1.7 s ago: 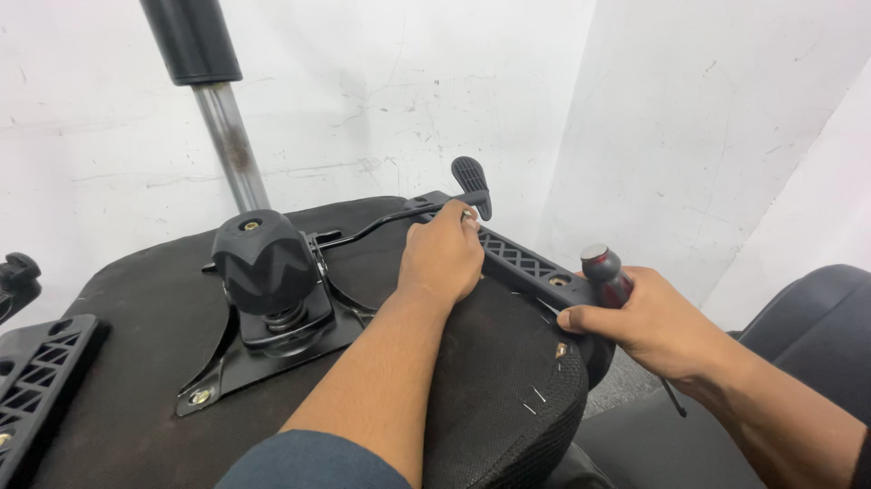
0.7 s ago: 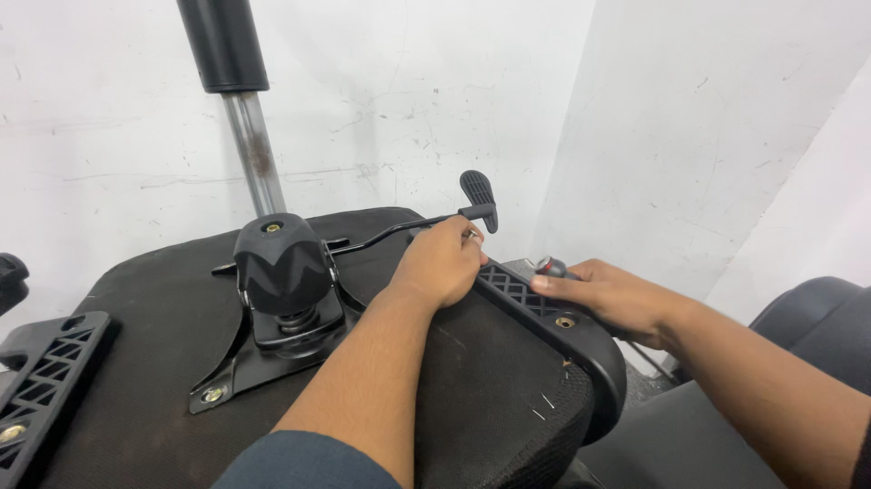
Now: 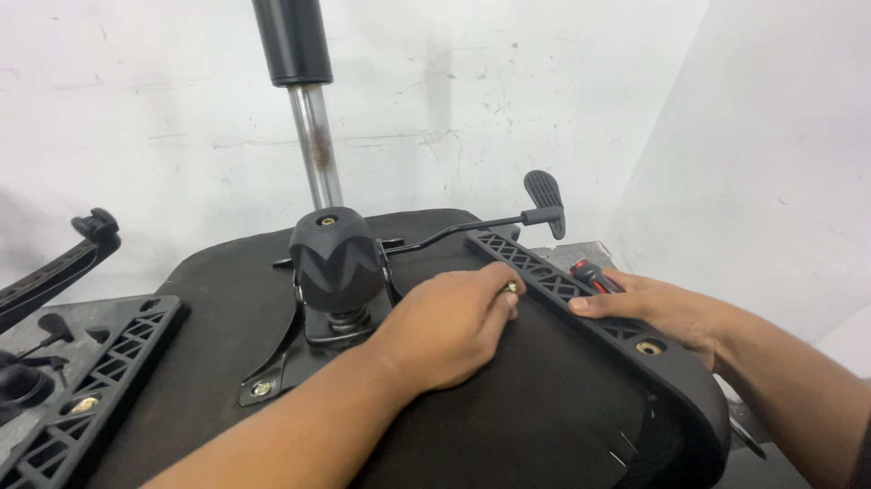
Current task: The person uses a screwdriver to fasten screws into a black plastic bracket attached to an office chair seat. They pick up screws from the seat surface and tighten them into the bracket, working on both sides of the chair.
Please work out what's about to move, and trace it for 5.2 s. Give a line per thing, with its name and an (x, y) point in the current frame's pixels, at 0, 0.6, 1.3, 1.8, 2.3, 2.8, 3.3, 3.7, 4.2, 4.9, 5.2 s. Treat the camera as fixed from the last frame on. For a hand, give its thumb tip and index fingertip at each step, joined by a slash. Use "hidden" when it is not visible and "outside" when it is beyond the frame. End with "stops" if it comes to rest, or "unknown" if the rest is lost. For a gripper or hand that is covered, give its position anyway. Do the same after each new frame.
red and black screwdriver: (602, 283) (594, 273) (610, 280) (612, 284) (615, 288) (622, 287) (631, 284) (662, 285) (669, 291) (695, 284) (728, 315)
black plastic lattice armrest bracket: (610, 326) (608, 319) (626, 331) (623, 330) (631, 342) (629, 348) (630, 344) (626, 346) (629, 351) (642, 347) (641, 355)
brass screw: (510, 287) (516, 275) (519, 270) (520, 276) (586, 259) (586, 264) (589, 266) (584, 273) (611, 307) (639, 306) (655, 335)
left hand: (505, 296)/(509, 293) (507, 283)/(510, 282) (511, 277)/(515, 279) (514, 285)/(513, 281) (583, 270)/(580, 269) (577, 275)/(582, 269) (600, 280)/(588, 274) (603, 290)/(593, 258) (608, 291)/(598, 277) (684, 398)/(611, 260) (681, 405)/(644, 333)
right hand: (571, 297)/(577, 293) (566, 288)/(554, 273) (573, 292)/(570, 278) (579, 299)/(570, 286) (591, 301)/(582, 292) (604, 306)/(602, 308) (607, 303)/(614, 307) (620, 288)/(626, 306) (618, 305)/(614, 293) (647, 294)/(642, 278) (667, 327)/(662, 310)

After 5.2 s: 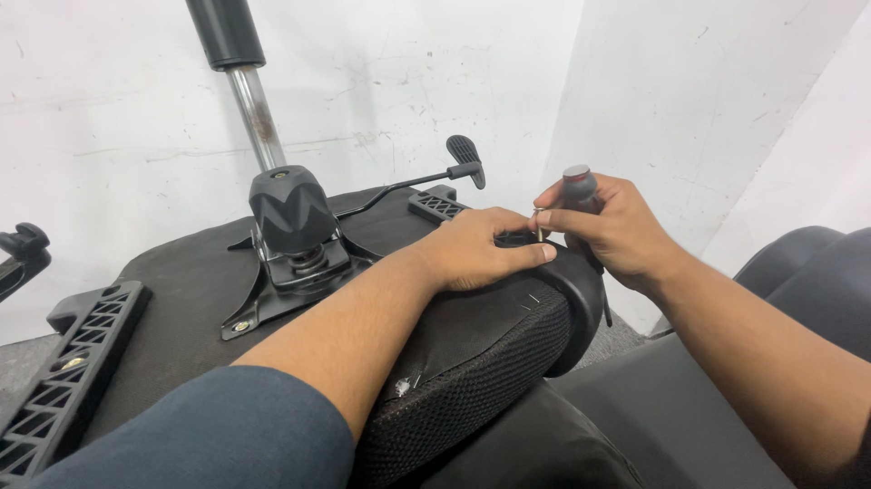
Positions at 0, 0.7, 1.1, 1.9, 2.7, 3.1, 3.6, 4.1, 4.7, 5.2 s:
red and black screwdriver: (581, 201) (591, 210) (575, 214) (580, 211) (596, 218) (591, 219) (575, 214) (572, 216) (569, 215) (578, 210)
brass screw: (539, 228) (542, 242) (537, 247) (536, 236) (552, 253) (545, 250) (535, 247) hidden hidden (546, 249)
left hand: (553, 259)/(536, 235) (563, 300)/(527, 241) (571, 293)/(527, 247) (579, 286)/(527, 252) (592, 326)/(531, 279) (583, 319)/(533, 276) (576, 314)/(528, 262) (580, 319)/(529, 218) stops
right hand: (545, 219)/(541, 210) (551, 231)/(542, 230) (536, 242)/(541, 243) (543, 233)/(538, 225) (564, 248)/(557, 242) (557, 246)/(549, 241) (547, 246)/(542, 242) (544, 255)/(548, 247) (537, 248)/(548, 250) (549, 233)/(552, 244)

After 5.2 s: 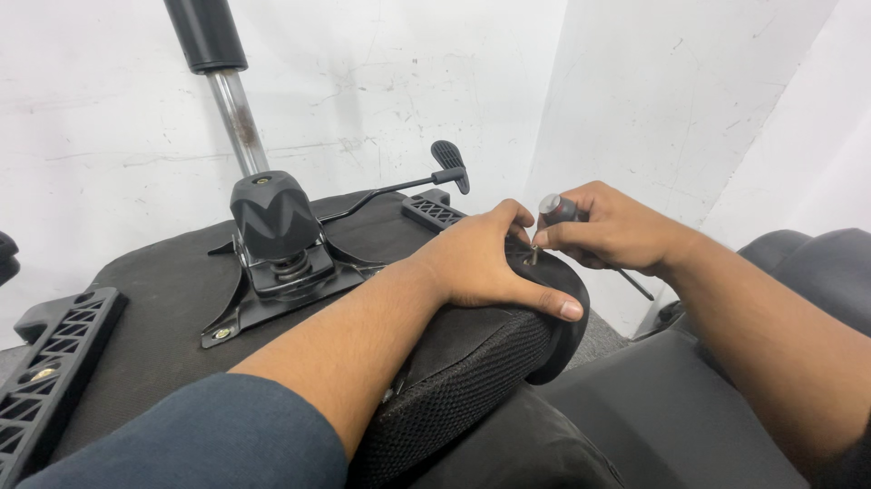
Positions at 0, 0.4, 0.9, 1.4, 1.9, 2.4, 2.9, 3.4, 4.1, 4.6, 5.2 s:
left hand: (567, 318)/(519, 226) (565, 315)/(522, 237) (567, 312)/(518, 227) (565, 312)/(515, 222) (563, 312)/(514, 221) (562, 312)/(515, 218) (562, 312)/(516, 222) (561, 323)/(516, 229) (562, 335)/(515, 252) stops
right hand: (538, 238)/(540, 249) (536, 248)/(534, 248) (536, 245)/(522, 244) (529, 239)/(520, 243) (525, 240)/(516, 242) (531, 238)/(518, 244) (528, 239)/(520, 243) (524, 257)/(535, 256) (526, 257)/(537, 257) (530, 250)/(534, 255) (530, 256)/(529, 258)

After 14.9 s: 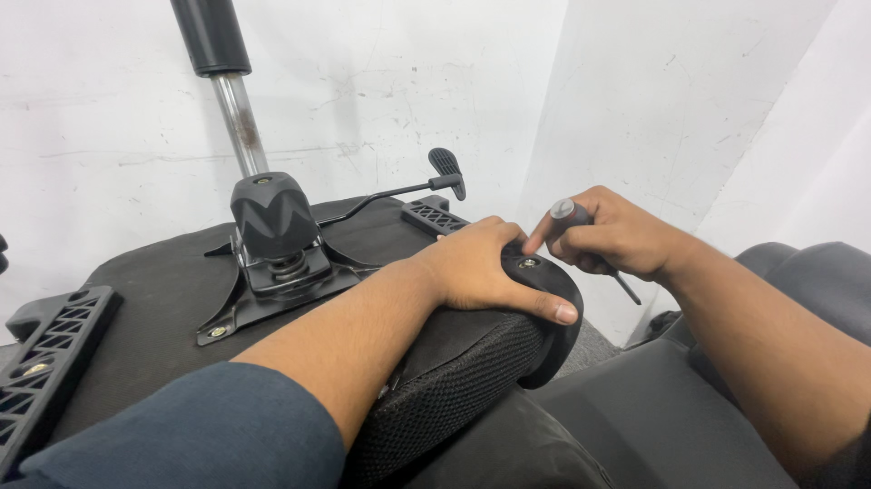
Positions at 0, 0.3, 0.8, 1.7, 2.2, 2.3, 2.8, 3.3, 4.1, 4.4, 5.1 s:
red and black screwdriver: (580, 225) (580, 226) (579, 227) (590, 223) (576, 122) (562, 121) (533, 133) stops
left hand: (563, 320)/(510, 264) (563, 320)/(510, 264) (561, 320)/(510, 266) (563, 319)/(518, 257) (564, 302)/(532, 253) (563, 293)/(533, 257) (541, 236)/(535, 239) (543, 236)/(534, 241) (536, 231)/(536, 246) (534, 230)/(538, 243) (563, 309)/(536, 266)
right hand: (567, 246)/(541, 251) (568, 248)/(542, 252) (565, 249)/(543, 257) (573, 194)/(549, 211) (590, 29)/(563, 45) (574, 34)/(553, 50) (536, 60)/(523, 25) (512, 96)/(515, 33) (507, 91)/(506, 40) (525, 83)/(512, 36) (524, 73)/(512, 38)

